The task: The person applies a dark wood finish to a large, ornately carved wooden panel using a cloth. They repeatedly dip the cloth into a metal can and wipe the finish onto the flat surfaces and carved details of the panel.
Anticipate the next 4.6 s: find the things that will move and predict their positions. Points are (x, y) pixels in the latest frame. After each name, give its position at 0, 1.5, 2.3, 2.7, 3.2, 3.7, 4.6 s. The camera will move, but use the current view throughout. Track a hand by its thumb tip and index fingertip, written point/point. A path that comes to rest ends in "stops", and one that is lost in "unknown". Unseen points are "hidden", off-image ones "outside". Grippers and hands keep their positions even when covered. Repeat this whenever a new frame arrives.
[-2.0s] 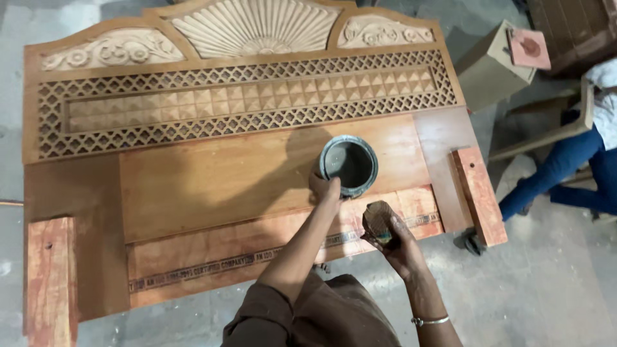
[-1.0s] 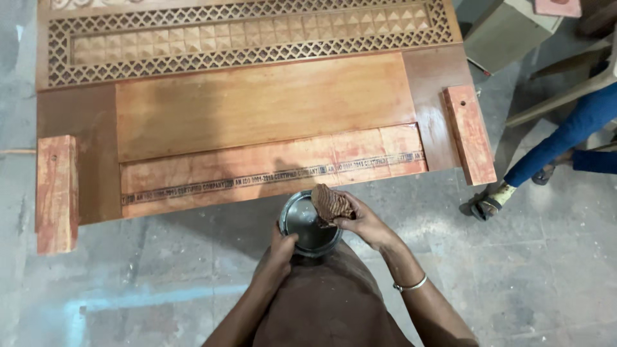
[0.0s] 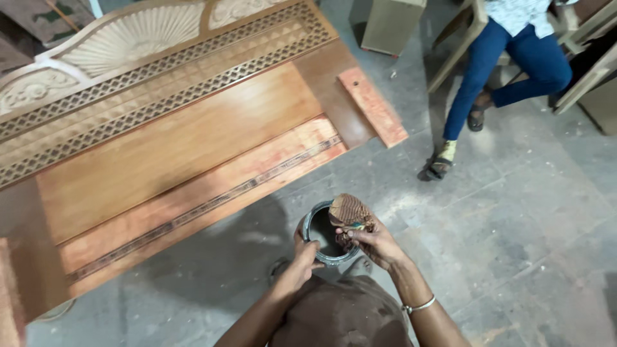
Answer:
open brown metal can: (329, 234) (463, 114) (432, 47) (373, 6) (294, 13) (280, 9) (280, 8)
brown-stained wadded cloth: (349, 218) (462, 107) (444, 24) outside outside (340, 13) (336, 25)
left hand: (318, 245)/(302, 227) (450, 118)/(428, 101) (434, 51)/(413, 57) (380, 10)/(361, 15) (304, 15)/(299, 21) (292, 7)/(286, 16) outside
right hand: (352, 234)/(349, 205) (462, 110)/(459, 109) (448, 19)/(436, 22) outside outside (341, 2)/(333, 16) (341, 29)/(337, 21)

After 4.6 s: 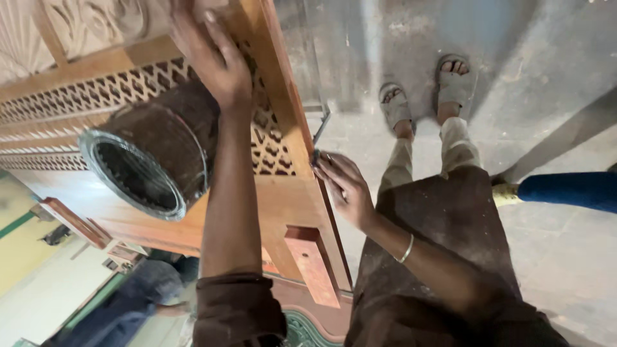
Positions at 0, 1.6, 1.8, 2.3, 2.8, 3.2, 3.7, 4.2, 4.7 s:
brown-stained wadded cloth: (317, 160) (333, 179) (305, 127) (281, 115) (292, 136) outside outside outside outside
right hand: (325, 175)/(321, 157) (344, 199)/(336, 183) (332, 139)/(311, 130) (315, 126)/(276, 122) (313, 108)/(288, 112) (304, 27)/(260, 24) outside outside outside

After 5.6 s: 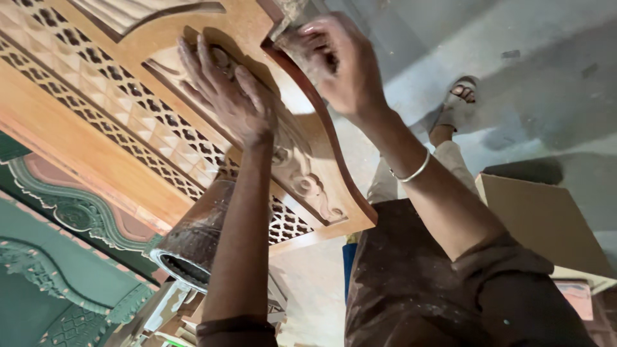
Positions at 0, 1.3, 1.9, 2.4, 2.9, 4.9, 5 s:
brown-stained wadded cloth: (294, 39) (317, 101) (380, 216) (295, 94) (357, 216) hidden outside
left hand: (238, 68)/(199, 38) (230, 66)/(193, 42) (240, 62)/(196, 45) (277, 60)/(276, 66) (265, 62)/(262, 60) (207, 67)/(171, 62) (207, 66)/(169, 58)
right hand: (307, 48)/(304, 23) (333, 113)/(315, 97) (392, 242)/(372, 229) (330, 115)/(322, 120) (377, 239)/(353, 230) unknown

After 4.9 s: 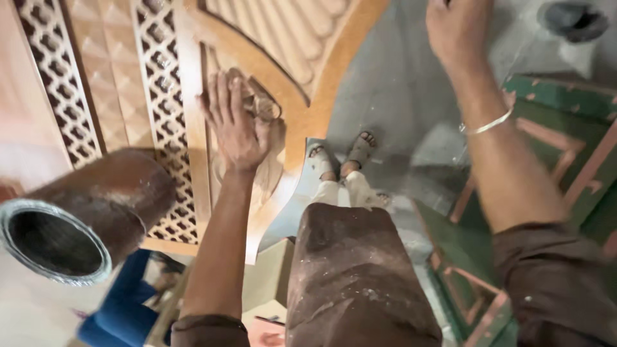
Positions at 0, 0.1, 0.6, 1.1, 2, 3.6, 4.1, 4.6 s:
brown-stained wadded cloth: hidden (405, 49) (368, 25) (348, 89) hidden outside outside hidden
left hand: (262, 114)/(234, 79) (262, 113)/(237, 78) (270, 112)/(245, 76) (275, 108)/(250, 74) (289, 78)/(266, 31) outside outside outside

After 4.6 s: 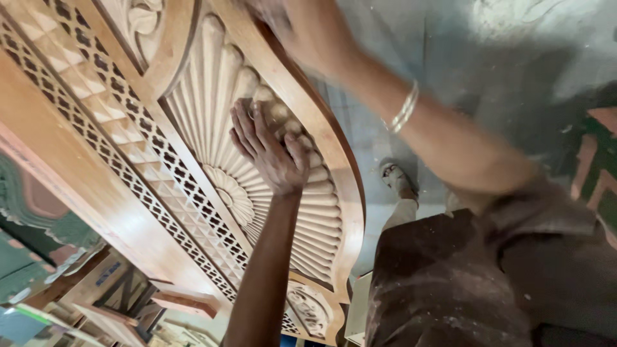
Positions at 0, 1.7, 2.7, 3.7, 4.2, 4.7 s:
brown-stained wadded cloth: hidden (346, 266) (305, 276) (142, 25) outside outside
right hand: (280, 25)/outside (365, 297)/(342, 283) (319, 289)/(308, 283) (177, 37)/(147, 41) outside outside

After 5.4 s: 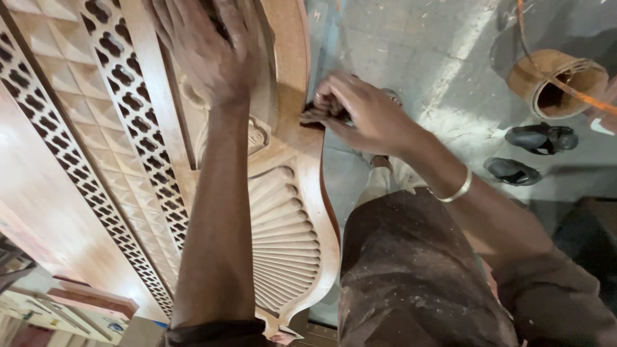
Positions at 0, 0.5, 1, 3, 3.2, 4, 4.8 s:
brown-stained wadded cloth: (320, 112) (321, 112) outside outside outside outside outside
left hand: (225, 1)/outside outside outside outside outside outside outside
right hand: (330, 115)/(325, 97) (321, 109)/(318, 95) outside outside outside outside outside

